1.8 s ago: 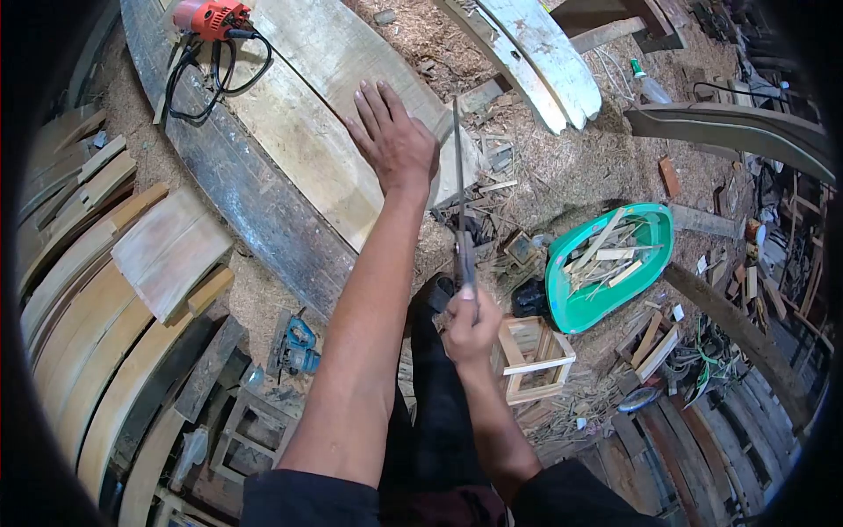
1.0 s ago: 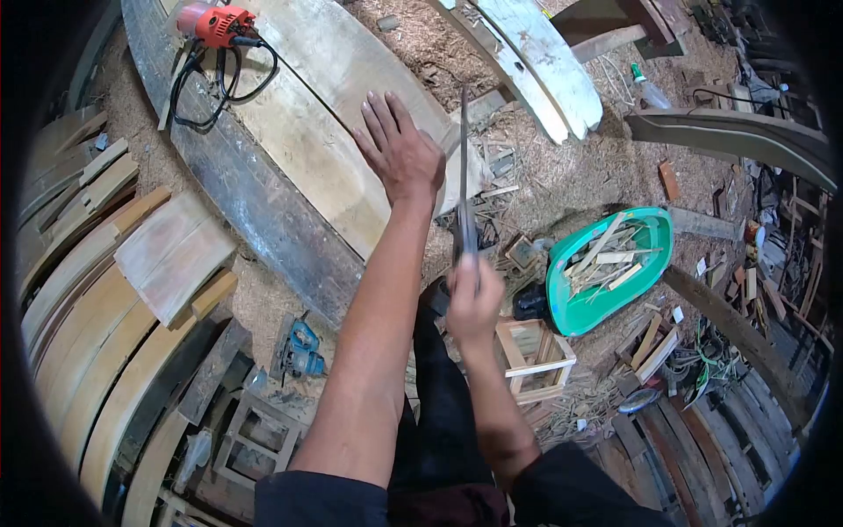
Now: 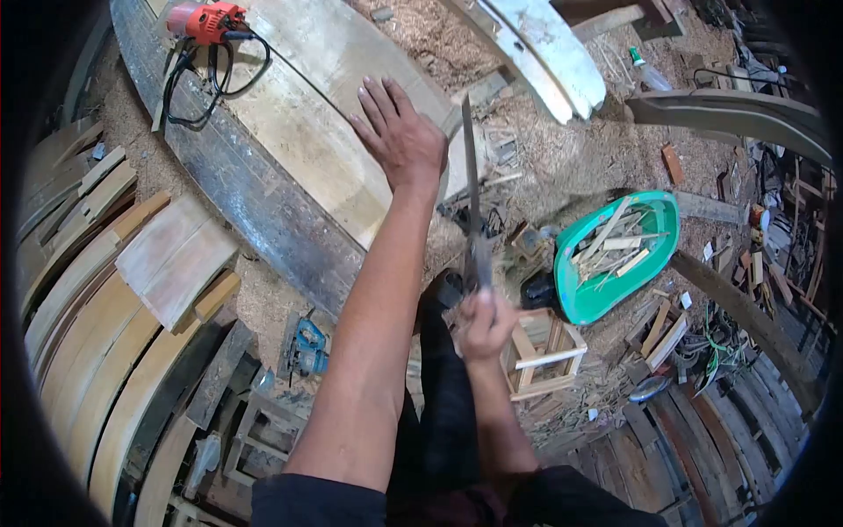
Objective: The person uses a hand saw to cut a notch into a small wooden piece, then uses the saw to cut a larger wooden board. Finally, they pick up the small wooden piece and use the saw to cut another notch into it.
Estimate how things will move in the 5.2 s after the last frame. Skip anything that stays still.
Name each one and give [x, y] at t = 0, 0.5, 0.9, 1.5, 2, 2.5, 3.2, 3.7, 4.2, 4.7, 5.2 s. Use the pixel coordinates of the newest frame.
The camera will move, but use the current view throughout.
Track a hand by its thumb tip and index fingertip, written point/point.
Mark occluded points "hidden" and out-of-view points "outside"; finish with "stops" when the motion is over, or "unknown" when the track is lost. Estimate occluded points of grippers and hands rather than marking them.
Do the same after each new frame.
hand saw: [474, 215] [473, 202] [475, 211] [469, 134] [472, 137] [486, 157] [476, 230] [485, 155] [505, 176] [484, 190] [468, 232]
small wooden piece: [449, 125] [450, 125] [450, 125] [450, 123] [449, 124] [465, 136] [465, 137] [466, 137] [467, 136] [465, 135] [458, 111]
left hand: [414, 111]/[385, 78] [416, 117]/[388, 82] [415, 112]/[386, 77] [414, 109]/[385, 76] [416, 114]/[383, 80] [430, 119]/[405, 80] unknown
right hand: [479, 281]/[466, 295] [480, 271]/[469, 289] [476, 289]/[466, 304] [482, 186]/[473, 213] [485, 188]/[475, 213] [493, 217]/[477, 242] [468, 294]/[461, 307] [474, 206]/[468, 228] [497, 250]/[486, 271] [479, 255]/[475, 273] [463, 267]/[463, 280]

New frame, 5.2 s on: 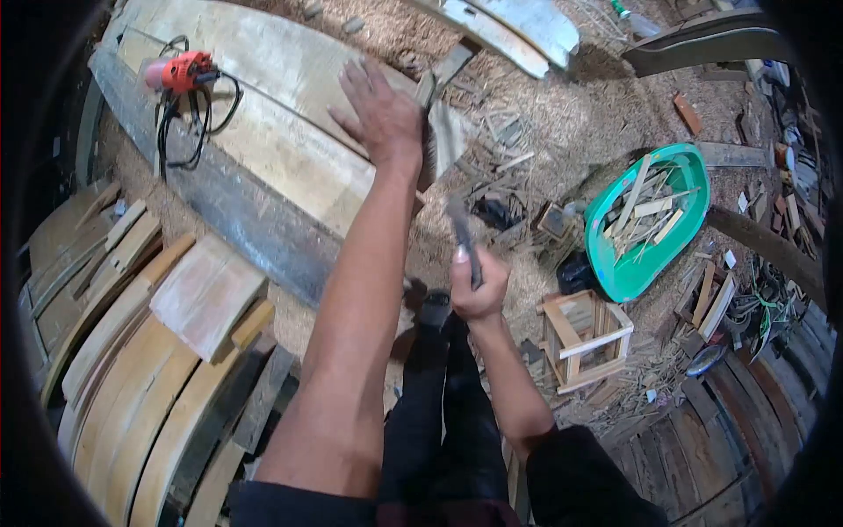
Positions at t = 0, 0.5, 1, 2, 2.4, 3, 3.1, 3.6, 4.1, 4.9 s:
hand saw: [457, 213] [463, 166] [463, 164] [447, 104] [444, 133] [449, 143] [454, 178] [455, 193] [449, 135] [453, 167]
small wooden piece: [424, 92] [422, 99] [425, 94] [425, 96] [419, 125] [428, 113] [429, 113] hidden hidden [428, 113]
left hand: [395, 101]/[360, 69] [381, 81]/[343, 68] [386, 92]/[346, 66] [389, 87]/[345, 64] [383, 124]/[346, 101] [394, 102]/[343, 84] [396, 104]/[346, 85] unknown
right hand: [457, 252]/[463, 267] [471, 245]/[481, 264] [470, 236]/[475, 251] [458, 169]/[466, 192] [458, 195]/[458, 217] [446, 213]/[454, 234] [450, 257]/[456, 273] [456, 272]/[460, 283] [448, 208]/[452, 225] [455, 240]/[458, 252]

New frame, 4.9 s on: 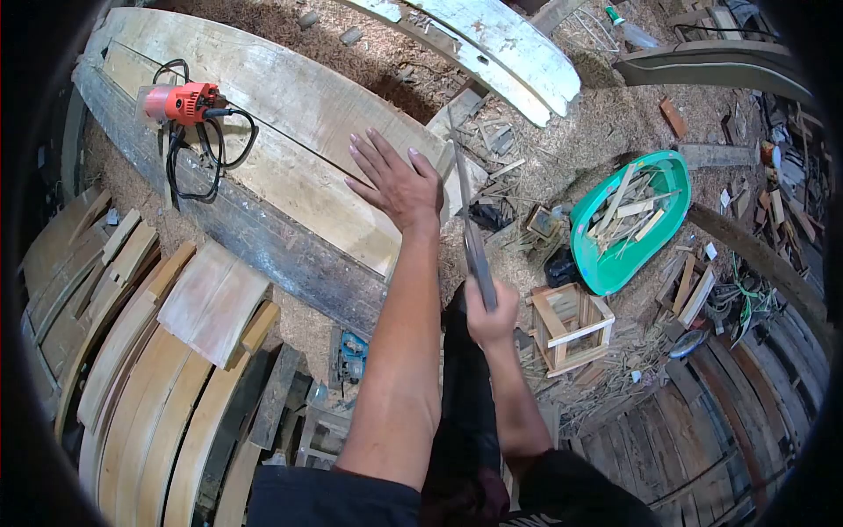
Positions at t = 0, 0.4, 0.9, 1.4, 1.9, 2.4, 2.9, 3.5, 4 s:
hand saw: [468, 217] [469, 223] [468, 188] [468, 182] [474, 171] [499, 148] [479, 234] [471, 184] [470, 195]
right hand: [470, 278]/[472, 286] [473, 287]/[477, 300] [469, 253]/[473, 266] [479, 244]/[482, 260] [494, 233]/[496, 249] [489, 223]/[489, 243] [479, 301]/[483, 318] [475, 252]/[475, 265] [469, 251]/[474, 266]

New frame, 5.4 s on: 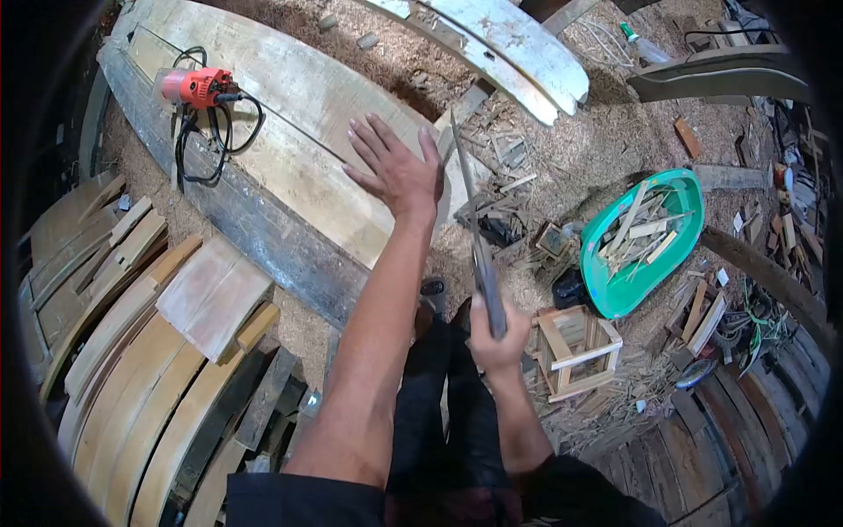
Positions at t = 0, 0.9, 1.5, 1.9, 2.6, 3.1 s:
hand saw: [476, 228] [464, 164] [467, 176] [481, 206] [532, 180] [703, 407]
small wooden piece: [444, 145] [442, 145] [443, 144] [443, 144] [443, 144] [534, 412]
right hand: [476, 297]/[476, 309] [470, 234]/[473, 246] [472, 237]/[474, 246] [480, 277]/[484, 298] [513, 234]/[516, 253] [595, 468]/[607, 442]

